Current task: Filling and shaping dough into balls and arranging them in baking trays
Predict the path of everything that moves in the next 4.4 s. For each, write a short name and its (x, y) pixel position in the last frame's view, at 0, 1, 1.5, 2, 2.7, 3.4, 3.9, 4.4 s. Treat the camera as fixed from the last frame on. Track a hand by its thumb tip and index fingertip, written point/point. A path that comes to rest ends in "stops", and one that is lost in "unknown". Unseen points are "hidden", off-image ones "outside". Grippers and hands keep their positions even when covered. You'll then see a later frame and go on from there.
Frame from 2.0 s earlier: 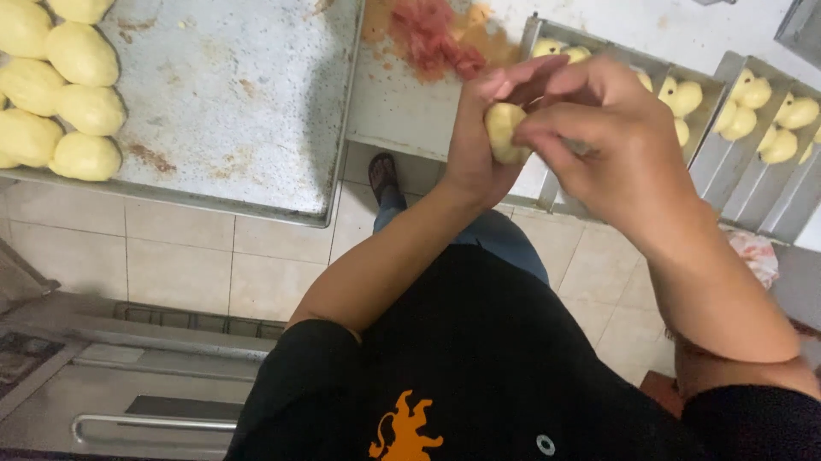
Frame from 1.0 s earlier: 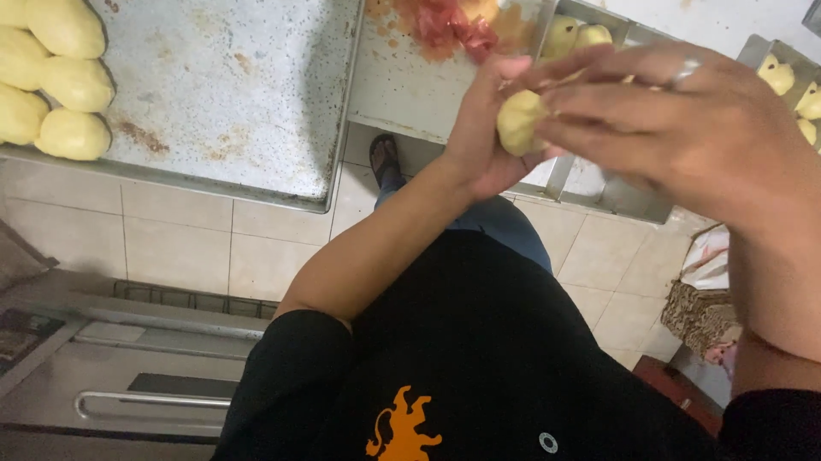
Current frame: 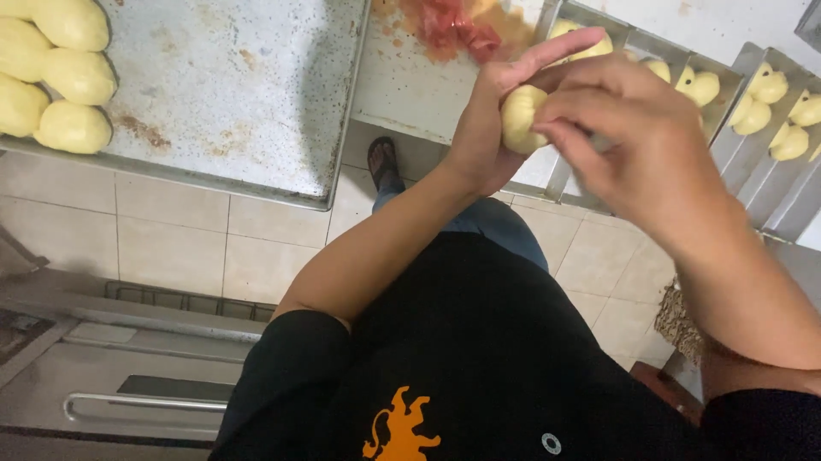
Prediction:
yellow dough ball: (523, 119) (527, 137) (515, 128) (522, 132) (530, 147) (528, 145) (509, 144) (517, 140)
left hand: (525, 60)/(595, 35) (522, 86)/(597, 57) (516, 79)/(582, 43) (527, 87)/(589, 46) (555, 106)/(603, 107) (550, 82)/(606, 83) (511, 82)/(588, 72) (515, 81)/(584, 63)
right hand: (541, 122)/(541, 124) (547, 170)/(543, 126) (546, 134)/(524, 122) (542, 141)/(544, 138) (554, 168)/(550, 155) (551, 164)/(548, 150) (530, 138)/(542, 155) (536, 135)/(541, 147)

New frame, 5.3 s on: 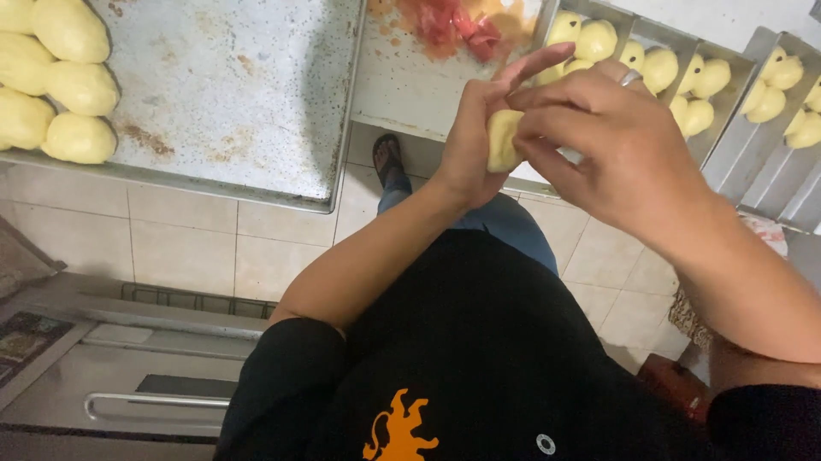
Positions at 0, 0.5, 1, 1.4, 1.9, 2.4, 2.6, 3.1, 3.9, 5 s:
yellow dough ball: (505, 140) (512, 135) (516, 131) (525, 134) (504, 135) (500, 132) (502, 144) (506, 141) (509, 145) (511, 120)
left hand: (508, 81)/(568, 50) (513, 78)/(571, 34) (511, 82)/(566, 43) (490, 66)/(563, 42) (507, 82)/(568, 61) (501, 90)/(557, 60) (503, 91)/(564, 60) (506, 93)/(563, 65) (504, 88)/(563, 57) (495, 87)/(545, 45)
right hand: (522, 135)/(523, 135) (539, 138)/(521, 132) (543, 135)/(537, 117) (552, 138)/(546, 134) (530, 148)/(515, 149) (541, 155)/(533, 127) (525, 148)/(525, 145) (532, 155)/(520, 145) (534, 150)/(523, 153) (525, 115)/(533, 119)

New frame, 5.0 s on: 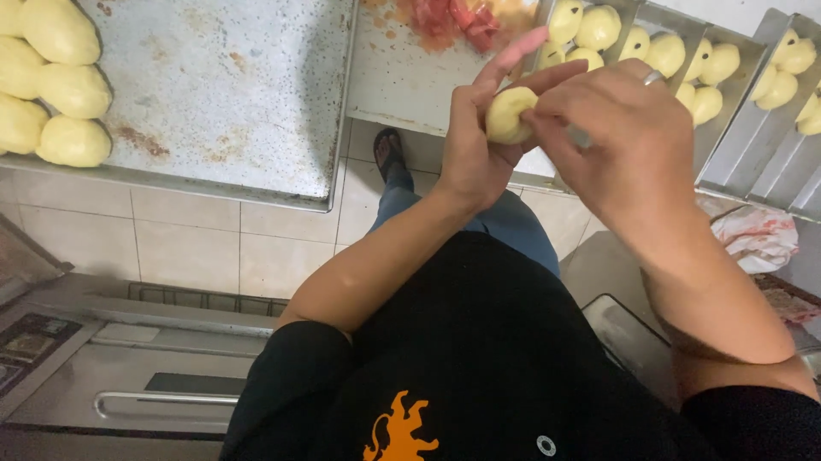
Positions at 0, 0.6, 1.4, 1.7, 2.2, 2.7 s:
yellow dough ball: (511, 115) (502, 121) (528, 84) (561, 78) (732, 116) outside
left hand: (493, 80)/(545, 35) (488, 70)/(542, 28) (540, 68)/outside (562, 63)/(558, 30) (726, 101)/(703, 78) outside
right hand: (524, 109)/(532, 114) (532, 119)/(521, 117) (552, 101)/(556, 57) (582, 88)/(582, 46) (793, 141)/(768, 97) outside

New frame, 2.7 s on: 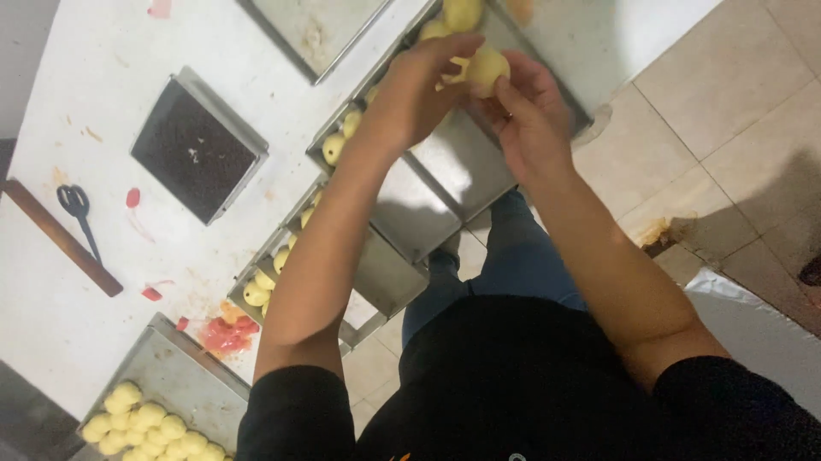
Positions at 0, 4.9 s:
yellow dough ball: (486, 72) (460, 88)
left hand: (475, 88)/(480, 46) (382, 367)/(368, 333)
right hand: (501, 80)/(504, 61) (364, 256)/(345, 241)

